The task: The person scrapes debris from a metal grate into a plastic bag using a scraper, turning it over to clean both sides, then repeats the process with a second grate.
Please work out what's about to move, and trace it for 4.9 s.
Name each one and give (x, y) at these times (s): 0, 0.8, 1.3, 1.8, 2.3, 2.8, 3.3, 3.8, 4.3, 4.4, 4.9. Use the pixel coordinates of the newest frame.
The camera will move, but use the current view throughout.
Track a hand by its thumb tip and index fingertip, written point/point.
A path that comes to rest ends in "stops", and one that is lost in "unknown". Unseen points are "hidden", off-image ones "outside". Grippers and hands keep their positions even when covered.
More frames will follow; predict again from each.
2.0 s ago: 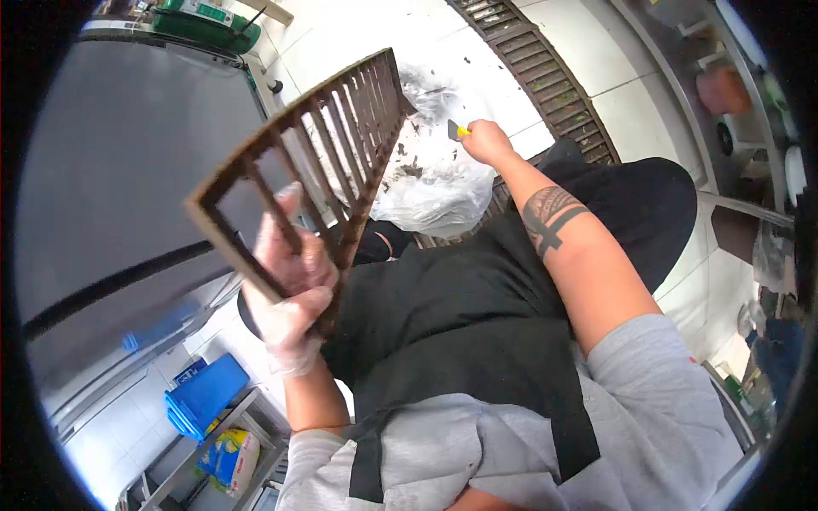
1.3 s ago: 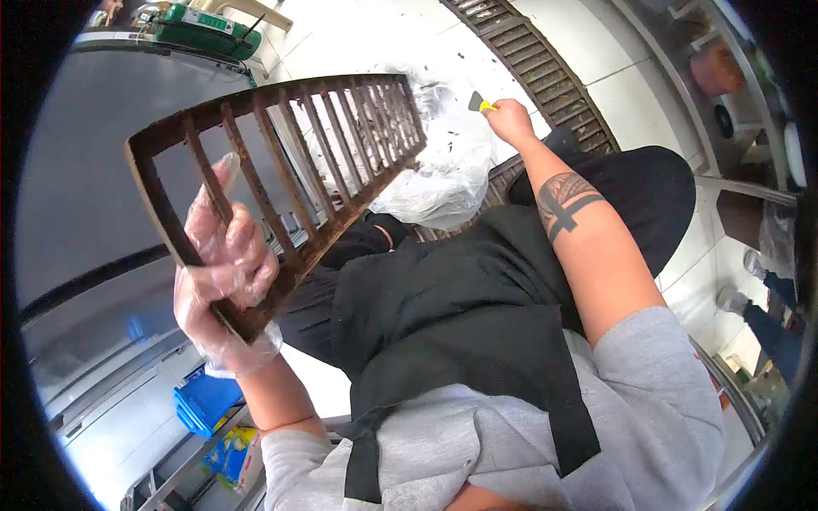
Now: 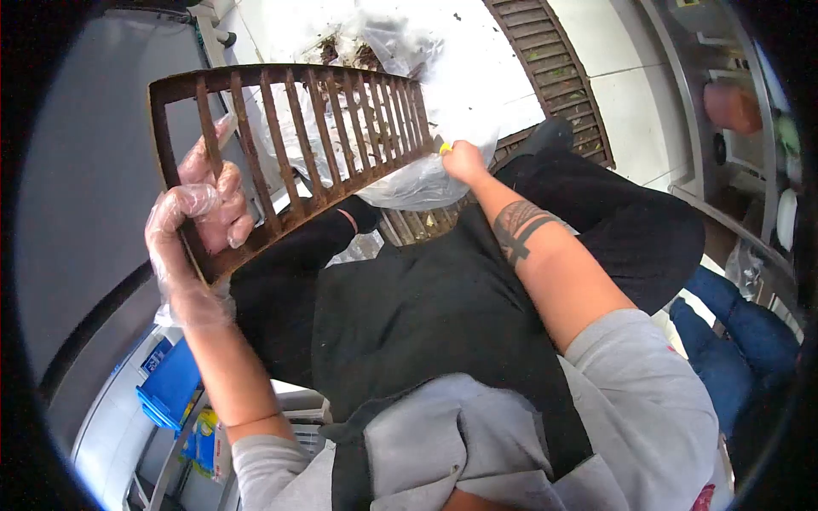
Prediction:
rusty metal grate: (320, 138) (309, 110) (300, 113) (311, 116) (323, 112) (324, 112) (328, 113) (325, 109) (263, 122) (241, 145) (307, 208)
yellow-handled scraper: (445, 148) (435, 132) (430, 105) (427, 90) (426, 94) (422, 84) (424, 80) (423, 79) (435, 65) (415, 66) (368, 141)
left hand: (202, 186)/(226, 125) (198, 156)/(220, 128) (200, 156)/(222, 128) (201, 161)/(223, 129) (201, 165)/(225, 126) (196, 171)/(224, 127) (199, 167)/(225, 129) (196, 161)/(217, 130) (195, 163)/(221, 134) (192, 166)/(212, 136) (243, 150)/(188, 108)
right hand: (445, 151)/(453, 153) (431, 132)/(439, 133) (427, 111)/(434, 113) (425, 96)/(429, 97) (428, 101)/(424, 98) (423, 88)/(424, 99) (421, 82)/(431, 89) (422, 81)/(426, 94) (431, 77)/(430, 78) (416, 67)/(414, 71) (382, 136)/(402, 144)

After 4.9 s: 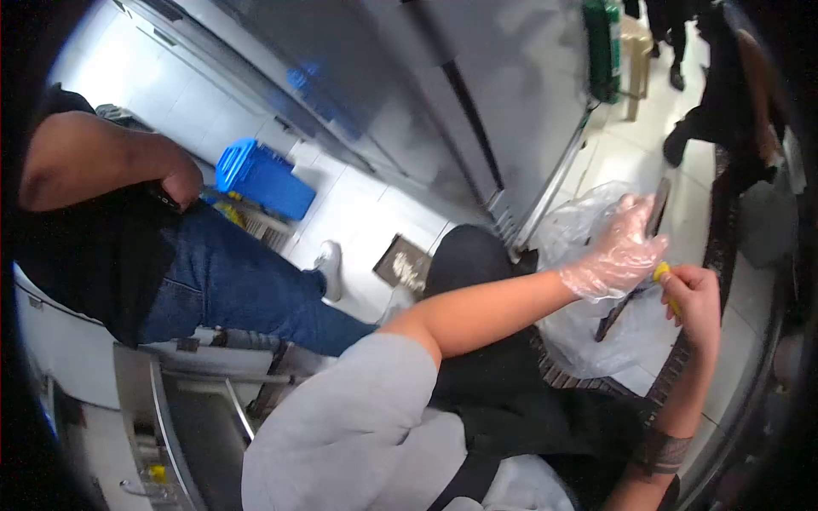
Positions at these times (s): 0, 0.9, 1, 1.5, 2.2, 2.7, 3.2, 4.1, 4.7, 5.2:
rusty metal grate: (639, 262) (647, 274) (652, 279) (660, 286) (658, 288) (654, 282) (648, 280) (656, 252) (642, 265) (646, 277)
yellow-handled scraper: (662, 272) (680, 330) (683, 331) (687, 344) (685, 352) (679, 353) (676, 353) (692, 334) (669, 349) (687, 351)
left hand: (665, 232)/(653, 195) (666, 209)/(650, 196) (668, 216)/(660, 209) (676, 226)/(670, 224) (672, 219)/(667, 222) (669, 219)/(664, 225) (670, 217)/(664, 223) (674, 212)/(667, 220) (660, 193)/(656, 199) (649, 217)/(660, 207)
right hand: (670, 275)/(664, 285) (684, 341)/(686, 347) (686, 341)/(688, 349) (690, 356)/(688, 358) (686, 365)/(686, 365) (681, 366)/(683, 372) (679, 365)/(680, 368) (696, 342)/(698, 347) (674, 360)/(679, 359) (692, 364)/(694, 367)

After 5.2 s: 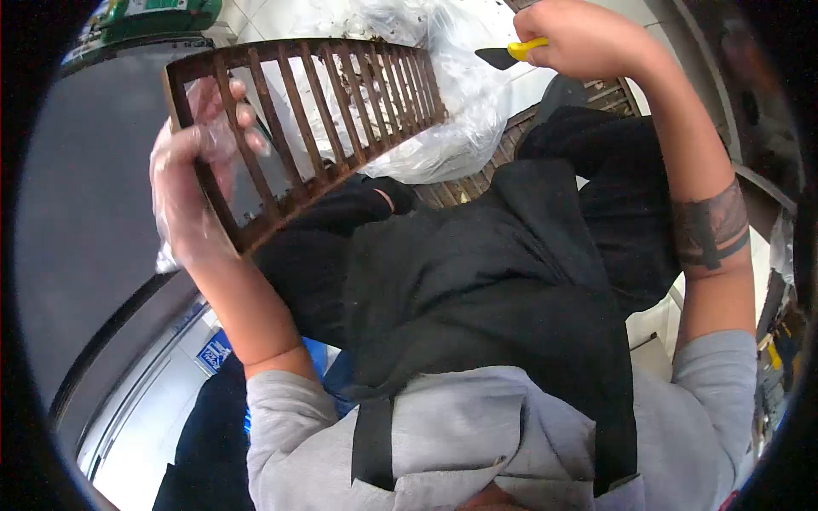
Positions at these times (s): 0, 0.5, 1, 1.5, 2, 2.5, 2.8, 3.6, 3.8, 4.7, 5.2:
rusty metal grate: (326, 112) (317, 139) (327, 168) (247, 212) (222, 251) (195, 279) (218, 283) (367, 164) (353, 135) (333, 135) (332, 133)
yellow-handled scraper: (514, 52) (546, 46) (463, 12) outside outside (395, 4) (415, 12) (488, 60) (469, 77) (427, 65) (430, 64)
left hand: (208, 132)/(224, 73) (119, 361)/(78, 180) (87, 419)/(43, 227) unknown
right hand: (541, 57)/(551, 50) (566, 50)/(577, 42) (473, 15)/(478, 12) outside/(422, 4) (423, 6)/(414, 13) (414, 12)/(407, 20) (429, 21)/(421, 31) (494, 67)/(493, 76) (474, 80)/(479, 86) (430, 69)/(433, 70) (435, 62)/(442, 66)

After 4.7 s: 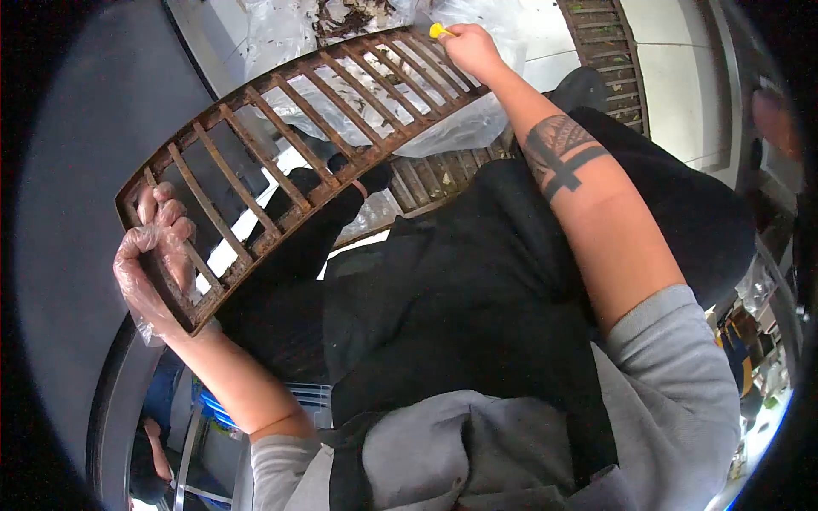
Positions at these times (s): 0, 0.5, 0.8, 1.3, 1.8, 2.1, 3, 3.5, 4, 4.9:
rusty metal grate: (300, 134) (298, 131) (294, 137) (296, 138) (293, 137) (294, 134) (290, 136) (290, 137) (288, 143) (277, 149)
yellow-handled scraper: (436, 31) (439, 30) (436, 29) (437, 28) (445, 38) (437, 32) (436, 29) (437, 20) (424, 22) (459, 20)
left hand: (152, 239)/(157, 185) (151, 238)/(157, 183) (152, 238)/(158, 184) (152, 238)/(157, 184) (150, 233)/(158, 185) (152, 232)/(166, 178) (153, 232)/(167, 176) (155, 234)/(170, 180) (165, 248)/(176, 195) (62, 215)/(116, 140)
right hand: (440, 37)/(441, 38) (447, 30)/(453, 35) (447, 26)/(442, 31) (450, 29)/(446, 39) (453, 29)/(443, 41) (447, 26)/(435, 36) (439, 34)/(441, 38) (437, 28)/(442, 35) (428, 22)/(430, 30) (466, 21)/(468, 14)

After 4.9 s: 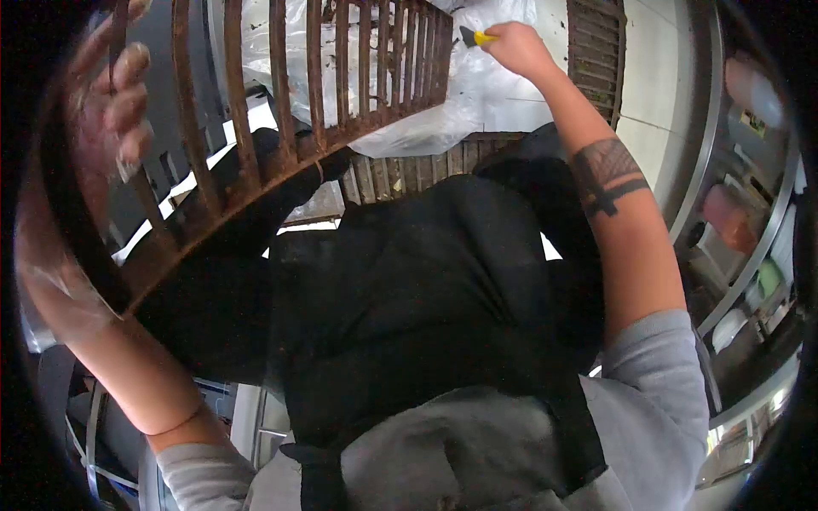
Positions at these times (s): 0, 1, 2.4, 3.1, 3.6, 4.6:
rusty metal grate: (300, 77) (312, 81) (313, 73) (318, 62) (322, 64) (335, 49)
yellow-handled scraper: (478, 38) (465, 52) (481, 62) (468, 41) (463, 63) (456, 87)
right hand: (486, 42)/(488, 37) (467, 54)/(478, 59) (486, 50)/(496, 57) (476, 37)/(485, 35) (467, 64)/(477, 59) (461, 83)/(468, 79)

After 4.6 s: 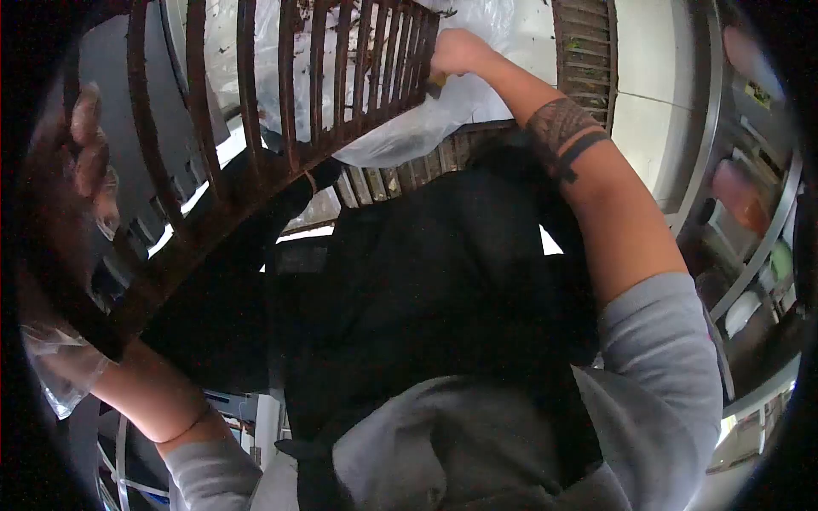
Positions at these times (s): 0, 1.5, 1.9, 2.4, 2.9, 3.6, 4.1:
rusty metal grate: (275, 89) (298, 113) (316, 104) (308, 110) (303, 110) (293, 112) (293, 110)
yellow-handled scraper: (437, 79) (436, 96) (430, 119) (430, 130) (426, 130) (431, 123) (429, 124)
right hand: (442, 74)/(450, 68) (441, 109)/(443, 110) (444, 133)/(446, 127) (435, 131)/(443, 144) (426, 128)/(436, 143) (436, 132)/(442, 134) (441, 132)/(449, 129)

